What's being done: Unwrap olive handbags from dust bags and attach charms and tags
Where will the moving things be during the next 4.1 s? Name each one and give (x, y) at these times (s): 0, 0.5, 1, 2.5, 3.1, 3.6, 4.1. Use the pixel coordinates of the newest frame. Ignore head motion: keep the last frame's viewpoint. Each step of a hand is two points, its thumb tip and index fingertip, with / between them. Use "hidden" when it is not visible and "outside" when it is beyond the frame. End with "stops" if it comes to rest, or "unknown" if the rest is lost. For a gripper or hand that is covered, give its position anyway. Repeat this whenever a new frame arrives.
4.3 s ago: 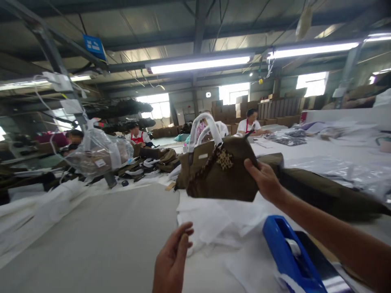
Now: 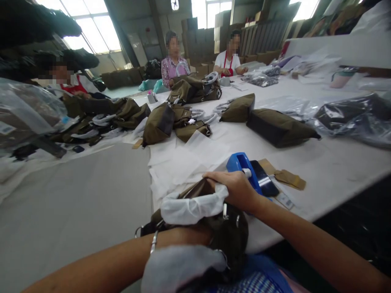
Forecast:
olive handbag with white-wrapped handles: (205, 228) (198, 252) (207, 228) (213, 228) (212, 229) (218, 221) (218, 218)
coiled black strap: hidden hidden hidden hidden (161, 154) (202, 177) (202, 177)
right hand: (209, 179)/(202, 176) (206, 202)/(200, 197) (227, 186)/(219, 179) (222, 192)/(223, 201) (221, 200)/(220, 208) (224, 191)/(218, 187) (229, 189)/(227, 195)

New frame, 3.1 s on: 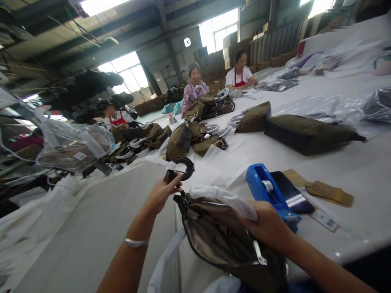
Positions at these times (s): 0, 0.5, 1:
olive handbag with white-wrapped handles: (229, 240) (237, 234) (236, 232)
coiled black strap: (180, 169) (216, 189) (216, 189)
left hand: (184, 175)/(184, 176) (210, 211)/(211, 209) (197, 198)/(194, 201)
right hand: (237, 212)/(237, 220) (239, 203)/(233, 200) (245, 201)/(244, 208)

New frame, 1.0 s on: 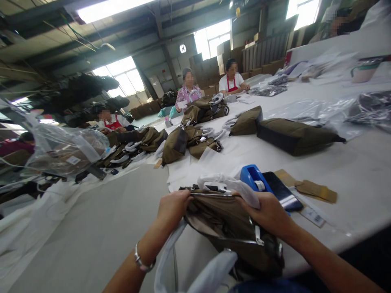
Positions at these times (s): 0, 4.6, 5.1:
olive handbag with white-wrapped handles: (231, 230) (211, 256) (214, 230)
right hand: (238, 200)/(238, 207) (259, 274)/(252, 283) unknown

